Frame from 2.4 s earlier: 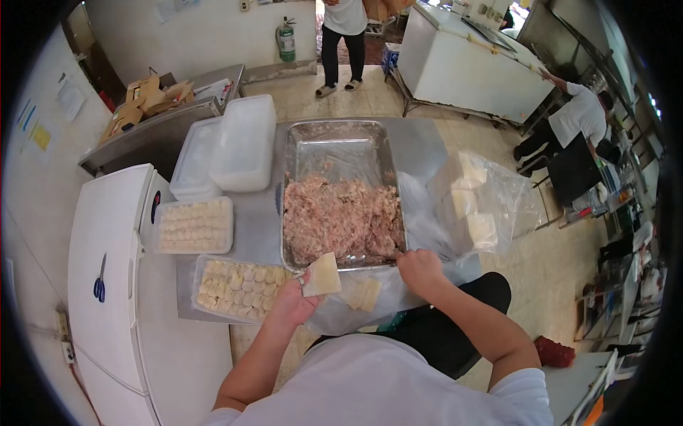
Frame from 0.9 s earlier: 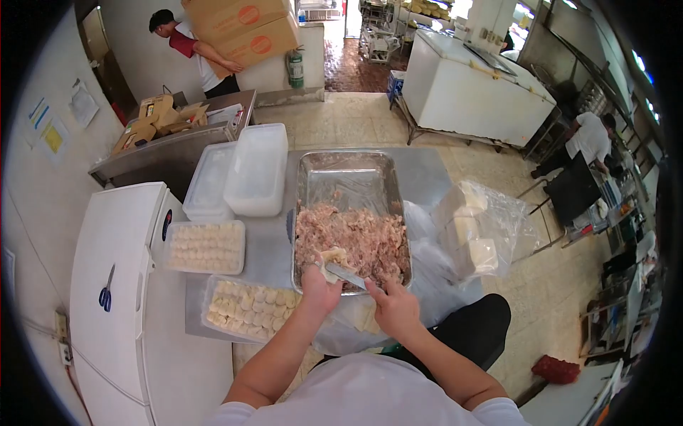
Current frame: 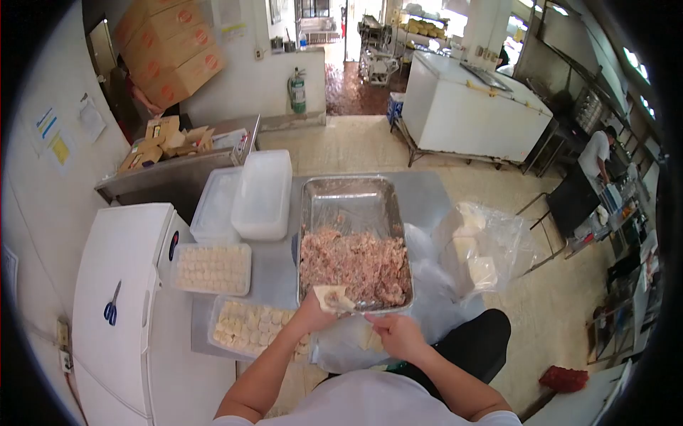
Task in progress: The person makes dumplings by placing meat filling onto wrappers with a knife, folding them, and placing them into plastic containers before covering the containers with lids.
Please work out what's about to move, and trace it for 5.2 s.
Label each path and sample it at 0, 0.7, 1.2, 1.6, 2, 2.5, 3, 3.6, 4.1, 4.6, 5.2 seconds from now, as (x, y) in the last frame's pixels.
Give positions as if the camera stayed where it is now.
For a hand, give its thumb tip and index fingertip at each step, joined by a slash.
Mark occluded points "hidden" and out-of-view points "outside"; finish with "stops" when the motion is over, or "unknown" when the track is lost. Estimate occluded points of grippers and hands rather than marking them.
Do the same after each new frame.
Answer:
metal knife with dark handle: (357, 312) (369, 326) (371, 310) (360, 317) (365, 321) (368, 317) (393, 305) (404, 306) (386, 309) (405, 296) (400, 303)
pale yellow dumpling wrapper: (333, 299) (356, 343) (334, 339) (257, 315) (253, 313) hidden hidden hidden hidden hidden hidden
pale yellow dumpling wrapper: hidden hidden hidden hidden hidden hidden (376, 333) (383, 325) (375, 323) (358, 337) (335, 316)
left hand: (349, 314)/(347, 301) (369, 348)/(363, 346) (350, 340)/(339, 347) (259, 309)/(254, 311) (262, 310)/(250, 319) (257, 313)/(245, 322) (372, 347)/(370, 340) (374, 330)/(373, 329) (361, 325)/(366, 323) (357, 338)/(355, 337) (325, 307)/(339, 304)
right hand: (377, 328)/(366, 317) (369, 345)/(368, 343) (370, 331)/(368, 330) (363, 336)/(364, 341) (369, 337)/(368, 344) (372, 334)/(373, 341) (394, 322)/(395, 330) (393, 324)/(393, 329) (375, 332)/(377, 327) (425, 306)/(419, 299) (417, 307)/(415, 307)

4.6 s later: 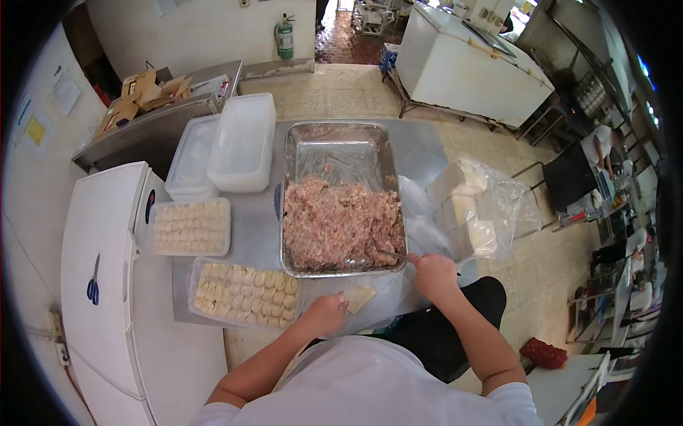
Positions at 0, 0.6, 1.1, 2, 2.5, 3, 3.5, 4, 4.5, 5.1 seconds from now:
metal knife with dark handle: (399, 257) (394, 265) (388, 264) (364, 272) (354, 266) (350, 278) (367, 281) (349, 264) (347, 267) (355, 268)
pale yellow dumpling wrapper: (347, 300) (323, 278) (317, 278) (326, 250) (325, 248) (329, 250) (314, 269) (332, 300) (219, 272) (216, 272)
left hand: (346, 302)/(344, 301) (311, 268)/(326, 265) (303, 265)/(321, 261) (307, 243)/(323, 235) (305, 238)/(322, 234) (325, 263)/(323, 259) (332, 286)/(325, 272) (353, 308)/(342, 302) (232, 261)/(232, 275) (228, 277)/(213, 282)
right hand: (421, 269)/(414, 261) (412, 270)/(409, 270) (407, 273)/(404, 269) (391, 301)/(379, 282) (380, 290)/(367, 271) (360, 296)/(351, 284) (397, 297)/(385, 282) (347, 295)/(346, 297) (343, 297)/(344, 300) (352, 296)/(352, 298)

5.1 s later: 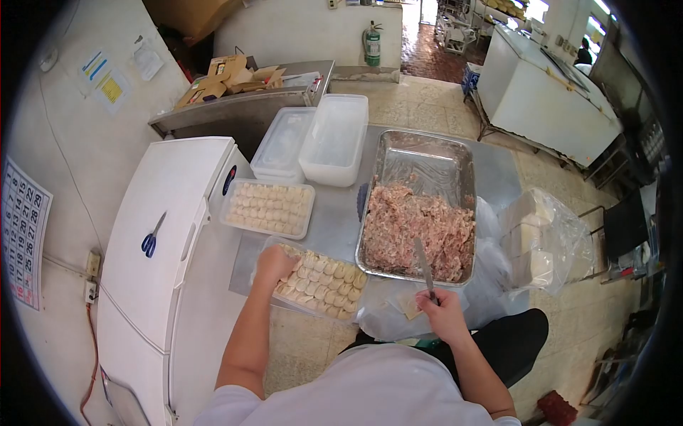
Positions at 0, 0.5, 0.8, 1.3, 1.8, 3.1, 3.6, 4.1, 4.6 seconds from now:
metal knife with dark handle: (427, 274) (450, 270) (456, 274) (453, 284) (444, 291) (457, 278) (452, 273) (440, 278) (431, 275)
pale yellow dumpling wrapper: hidden hidden (427, 303) (421, 305) (415, 299) (379, 276) (376, 268) (373, 266) (400, 260)
left hand: (300, 260)/(282, 261) (351, 271)/(352, 269) (425, 309)/(422, 301) (415, 302)/(417, 299) (397, 292)/(402, 289) (367, 264)/(383, 260) (362, 256)/(379, 254) (360, 254)/(376, 251) (379, 249)/(397, 245)
right hand: (419, 299)/(417, 301) (441, 294)/(439, 297) (445, 301)/(443, 302) (444, 307)/(441, 312) (430, 309)/(432, 313) (470, 283)/(469, 282) (467, 285)/(461, 282) (455, 287)/(447, 278) (456, 298)/(443, 280)

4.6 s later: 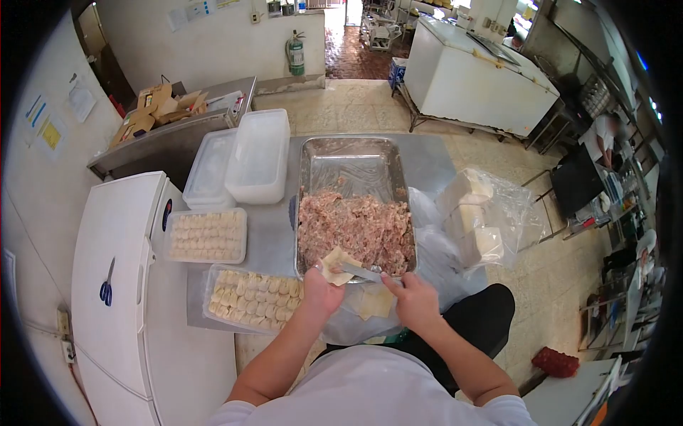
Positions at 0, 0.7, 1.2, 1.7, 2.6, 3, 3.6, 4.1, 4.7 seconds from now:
metal knife with dark handle: (370, 275) (415, 272) (367, 281) (428, 266) (373, 288) (362, 289) (361, 294) (375, 281) (359, 284)
pale yellow dumpling wrapper: (339, 265) (337, 277) (342, 269) (339, 277) (338, 272) (339, 269) (329, 275) (346, 291) (352, 309)
left hand: (316, 258)/(333, 251) (316, 265)/(337, 259) (318, 260)/(339, 254) (317, 263)/(338, 259) (316, 261)/(337, 256) (316, 257)/(336, 254) (339, 295)/(338, 283) (362, 306)/(357, 295) (367, 321)/(363, 313)
right hand: (402, 292)/(384, 277) (435, 278)/(429, 278) (398, 304)/(381, 288) (445, 273)/(444, 273) (405, 309)/(389, 293) (389, 311)/(377, 294) (385, 311)/(368, 300) (378, 309)/(378, 304) (369, 307)/(367, 303)

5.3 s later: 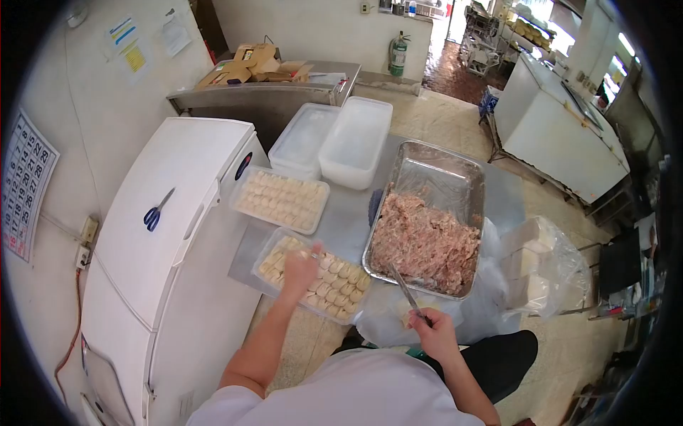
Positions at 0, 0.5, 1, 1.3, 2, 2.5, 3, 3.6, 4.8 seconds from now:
metal knife with dark handle: (408, 294) (410, 299) (418, 295) (424, 294) (453, 289) (454, 294) (467, 286) (469, 295) (447, 288)
pale yellow dumpling wrapper: hidden hidden hidden hidden (433, 312) (430, 314) (412, 295) (403, 294) (421, 268)
left hand: (317, 247)/(315, 258) (313, 251)/(300, 249) (312, 249)/(299, 253) (309, 245)/(297, 252) (424, 325)/(425, 317) (427, 309)/(426, 309) (413, 290)/(418, 288) (395, 280)/(409, 281) (407, 250)/(425, 255)
right hand: (411, 319)/(409, 318) (412, 322)/(409, 322) (420, 318)/(417, 324) (426, 318)/(422, 320) (452, 312)/(447, 316) (453, 317)/(448, 321) (485, 308)/(482, 296) (487, 306)/(483, 305) (463, 318)/(459, 302)

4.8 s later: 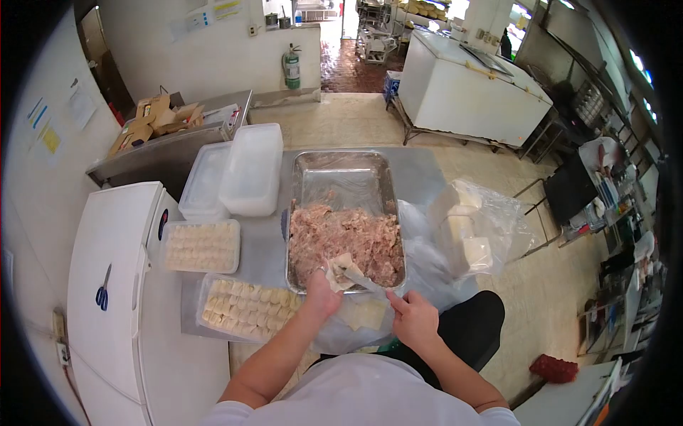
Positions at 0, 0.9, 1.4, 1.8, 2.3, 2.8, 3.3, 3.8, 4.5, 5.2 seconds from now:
metal knife with dark handle: (370, 284) (358, 304) (356, 293) (360, 278) (345, 290) (356, 291) (382, 283) (400, 285) (390, 279) (382, 283)
pale yellow dumpling wrapper: (343, 272) (336, 291) (344, 312) (320, 316) (214, 288) (219, 288) hidden hidden hidden hidden
pale yellow dumpling wrapper: hidden hidden hidden hidden hidden hidden hidden (377, 310) (338, 301) (314, 291)
left hand: (323, 259)/(343, 258) (345, 304)/(341, 293) (362, 324)/(352, 315) (337, 316)/(329, 322) (224, 286)/(221, 290) (228, 293)/(218, 295) (234, 285)/(228, 285) (372, 326)/(373, 320) (327, 291)/(337, 288) (296, 280)/(314, 276)
right hand: (398, 307)/(388, 294) (384, 319)/(373, 312) (363, 319)/(362, 316) (358, 307)/(358, 310) (348, 316)/(348, 319) (358, 317)/(357, 320) (382, 308)/(381, 312) (399, 309)/(396, 312) (408, 286)/(405, 282) (406, 290)/(403, 291)

